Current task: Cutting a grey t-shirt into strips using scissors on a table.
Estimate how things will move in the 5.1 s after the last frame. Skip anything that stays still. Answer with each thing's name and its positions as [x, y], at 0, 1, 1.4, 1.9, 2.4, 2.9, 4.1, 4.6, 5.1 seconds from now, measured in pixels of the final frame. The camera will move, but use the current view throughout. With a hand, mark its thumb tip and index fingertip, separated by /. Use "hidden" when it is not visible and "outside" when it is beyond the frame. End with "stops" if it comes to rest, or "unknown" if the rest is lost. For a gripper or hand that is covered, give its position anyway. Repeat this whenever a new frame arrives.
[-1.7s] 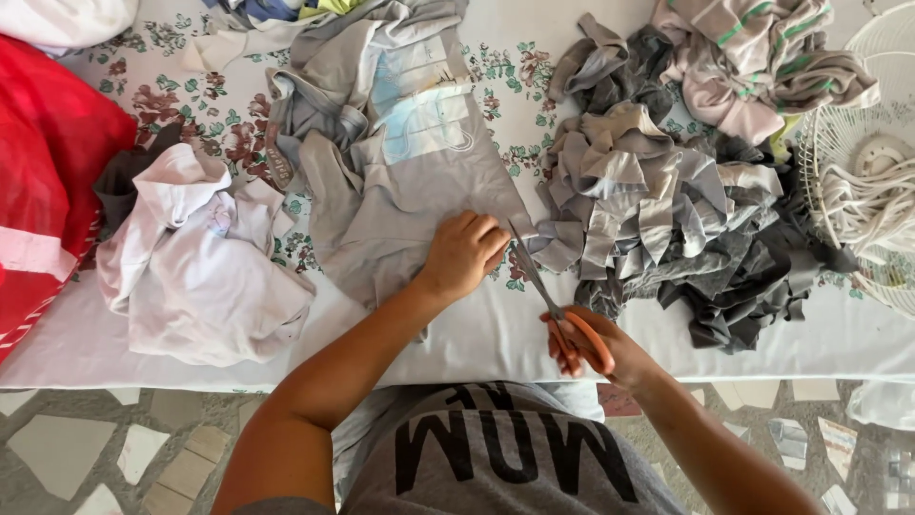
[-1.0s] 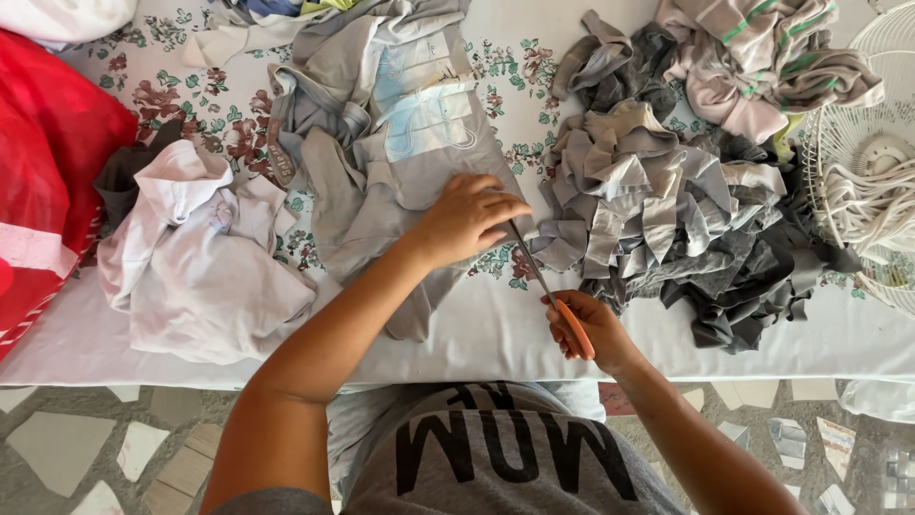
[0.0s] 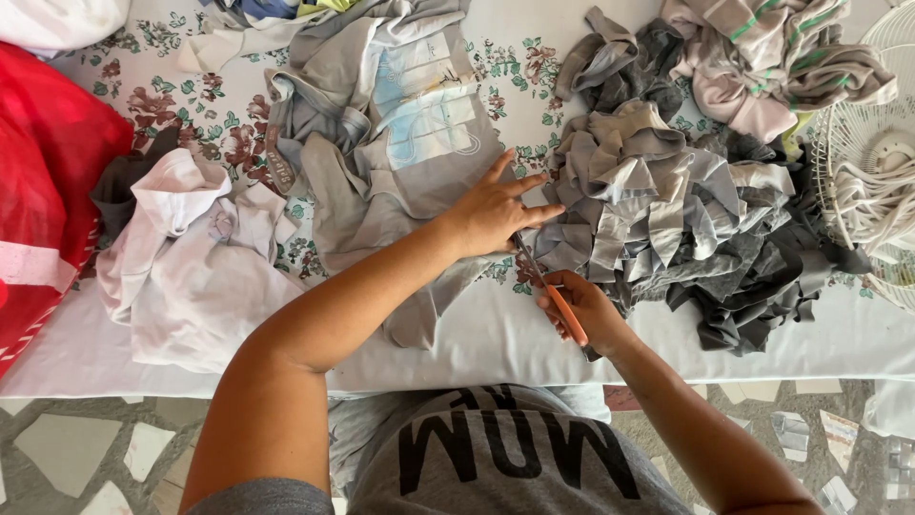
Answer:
orange-handled scissors: [549, 289] [555, 290] [554, 285] [554, 285] [558, 271] [543, 280] [531, 254] [531, 250] [522, 242]
grey t-shirt with blue print: [396, 157] [398, 162] [397, 165] [400, 167] [396, 168] [402, 176] [402, 181] stops
left hand: [511, 245]/[559, 206] [544, 233]/[539, 225] [547, 236]/[543, 232] [556, 195]/[558, 187] [513, 305]/[531, 260] [516, 321]/[537, 282] [515, 329]/[533, 287] [513, 330]/[529, 291] [509, 309]/[516, 254]
right hand: [539, 298]/[542, 287] [546, 302]/[550, 287] [542, 296]/[545, 284] [548, 295]/[550, 296] [563, 287]/[563, 268] [538, 300]/[546, 277] [524, 268]/[535, 262] [527, 260]/[536, 253] [515, 254]/[526, 244]

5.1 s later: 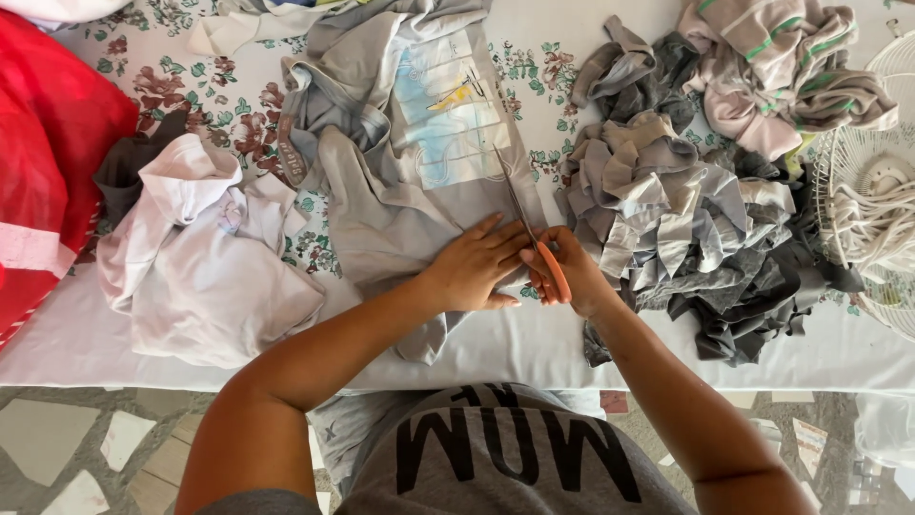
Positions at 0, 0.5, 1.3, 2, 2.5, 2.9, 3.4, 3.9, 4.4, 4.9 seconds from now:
orange-handled scissors: [535, 240] [535, 229] [528, 215] [525, 206] [532, 198] [519, 189] [520, 179] stops
grey t-shirt with blue print: [419, 176] [417, 177] [421, 181] [424, 185] [424, 186] [423, 191] [423, 196] [427, 202] stops
left hand: [519, 306]/[528, 252] [517, 309]/[535, 256] [519, 325]/[535, 265] [524, 330]/[535, 272] [521, 339]/[543, 277] [511, 291]/[519, 236] [513, 294]/[525, 241] [519, 305]/[537, 246] [518, 312]/[538, 255] [511, 314]/[534, 254]
right hand: [527, 252]/[538, 243] [530, 237]/[538, 236] [526, 220]/[532, 221] [525, 212]/[532, 215] [528, 203]/[535, 206] [518, 191]/[520, 202] [512, 179]/[520, 188] [513, 170]/[524, 178] [520, 169]/[525, 176] [518, 177]/[524, 183]

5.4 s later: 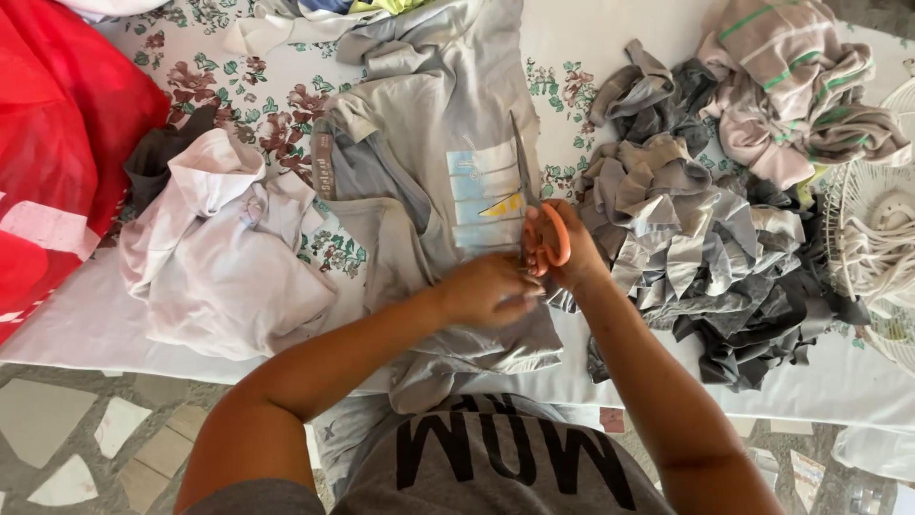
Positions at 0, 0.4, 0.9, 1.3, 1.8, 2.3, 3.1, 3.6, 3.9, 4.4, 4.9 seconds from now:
orange-handled scissors: [530, 203] [528, 216] [532, 203] [532, 194] [536, 192] [535, 178] [538, 170] [538, 169] [536, 170] [531, 158] [532, 144]
left hand: [535, 305]/[535, 298] [509, 89]/[502, 52] [506, 197]/[504, 183] [515, 295]/[529, 237] [521, 312]/[532, 257] [523, 321]/[540, 264] [517, 283]/[537, 226] [524, 250]/[534, 213] [531, 273]/[536, 233] [527, 284]/[547, 236] [529, 293]/[551, 248]
right hand: [537, 205]/[536, 204] [523, 219]/[524, 222] [532, 204]/[529, 205] [534, 192]/[538, 194] [526, 190]/[534, 200] [525, 178]/[537, 187] [535, 164]/[541, 170] [533, 165]/[533, 174] [530, 170]/[537, 175] [522, 162]/[535, 165] [529, 143]/[538, 149]

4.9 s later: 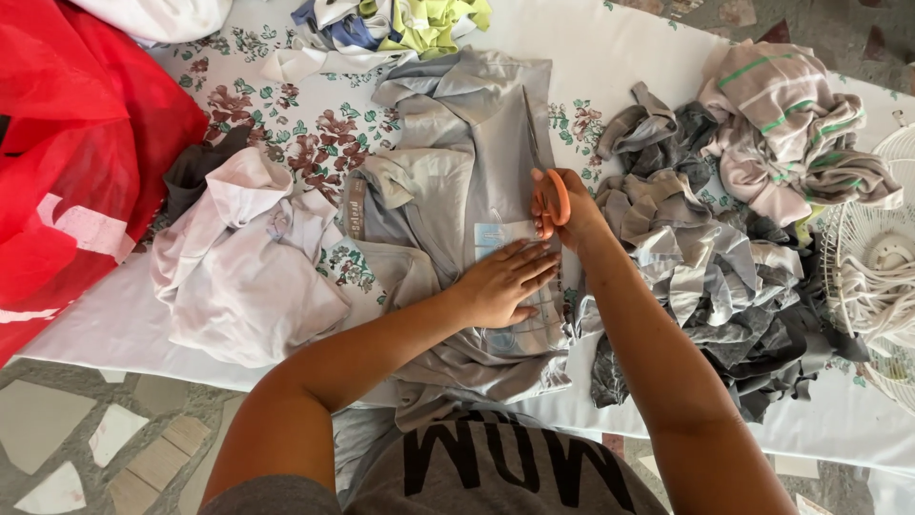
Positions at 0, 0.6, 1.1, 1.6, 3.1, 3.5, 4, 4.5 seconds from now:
orange-handled scissors: [542, 169] [544, 147] [545, 160] [554, 155] [544, 121] [553, 112] [549, 113] [626, 143]
left hand: [536, 310]/[558, 267] [537, 315]/[558, 270] [539, 323]/[561, 290] [525, 262]/[545, 221] [527, 260]/[544, 222] [528, 262]/[544, 223] [528, 265]/[544, 226] [557, 276]/[549, 227]
right hand: [540, 167]/[547, 175] [541, 144]/[546, 154] [549, 152]/[549, 164] [557, 149]/[557, 162] [542, 117]/[541, 138] [562, 108]/[547, 127] [562, 108]/[538, 124] [647, 147]/[597, 143]

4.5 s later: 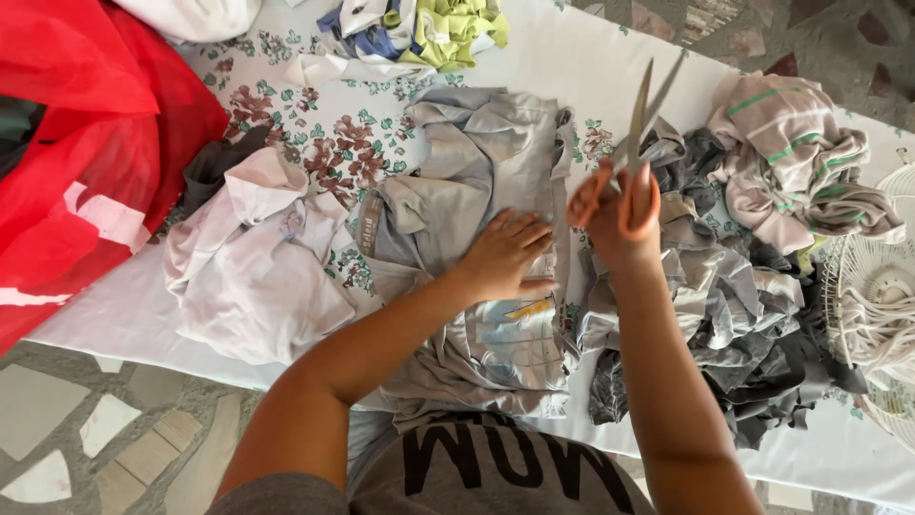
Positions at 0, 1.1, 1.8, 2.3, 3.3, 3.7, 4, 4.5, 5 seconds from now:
orange-handled scissors: [631, 160] [739, 246] [705, 390] [532, 295] [604, 200] [599, 207] [606, 205] [602, 226] [602, 226]
grey t-shirt with blue print: [467, 255] [456, 257] [467, 244] [450, 245] [480, 252] [482, 250] [487, 248] [443, 251] [450, 223]
left hand: [557, 286]/[552, 238] [510, 341]/[505, 285] [536, 317]/[532, 266] [490, 371]/[485, 315] [499, 379]/[492, 364] [491, 321]/[483, 310] [433, 212]/[423, 154] [461, 205]/[460, 169] [490, 160]/[483, 116]
right hand: [651, 165]/[602, 159] [736, 257]/[753, 242] [650, 388]/[682, 361] [532, 314]/[542, 282] [597, 225]/[618, 208] [588, 238]/[614, 221] [584, 251]/[601, 232] [558, 284]/[569, 260] [540, 310]/[549, 288]

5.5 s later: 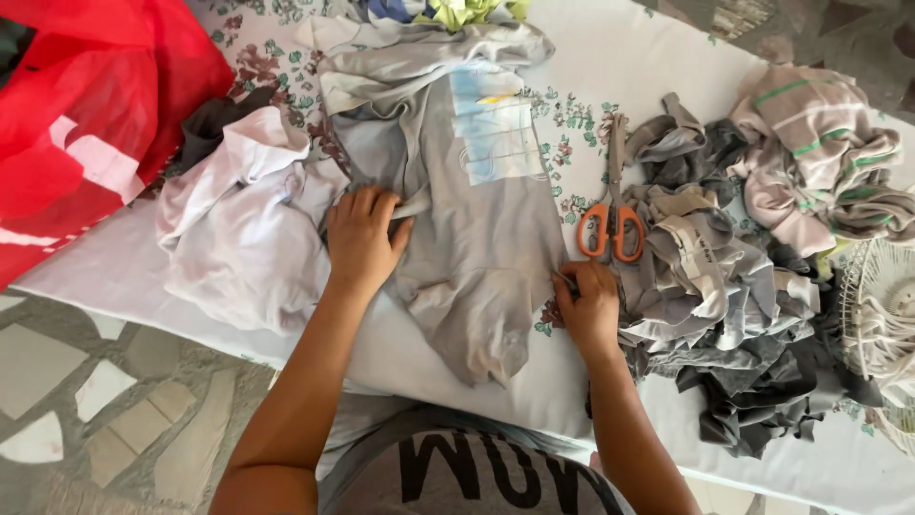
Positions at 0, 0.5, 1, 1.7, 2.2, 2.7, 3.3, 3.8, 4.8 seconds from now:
grey t-shirt with blue print: [455, 200] [456, 205] [447, 209] [455, 209] [451, 186] [457, 186] [456, 180] [456, 180] [453, 195]
left hand: [412, 225]/[399, 201] [433, 193]/[410, 157] [525, 178]/[536, 161] [486, 199]/[464, 156] [500, 254]/[501, 224] [477, 306]/[484, 299] [454, 262]/[453, 269] [454, 268]/[454, 220] [457, 354]/[464, 341]
right hand: [553, 277]/[563, 273] [476, 324]/[482, 293] [571, 294]/[584, 279] [561, 319]/[560, 301] [567, 288]/[563, 275] [500, 340]/[519, 287] [550, 251]/[544, 242] [527, 311]/[529, 279] [543, 321]/[535, 309]

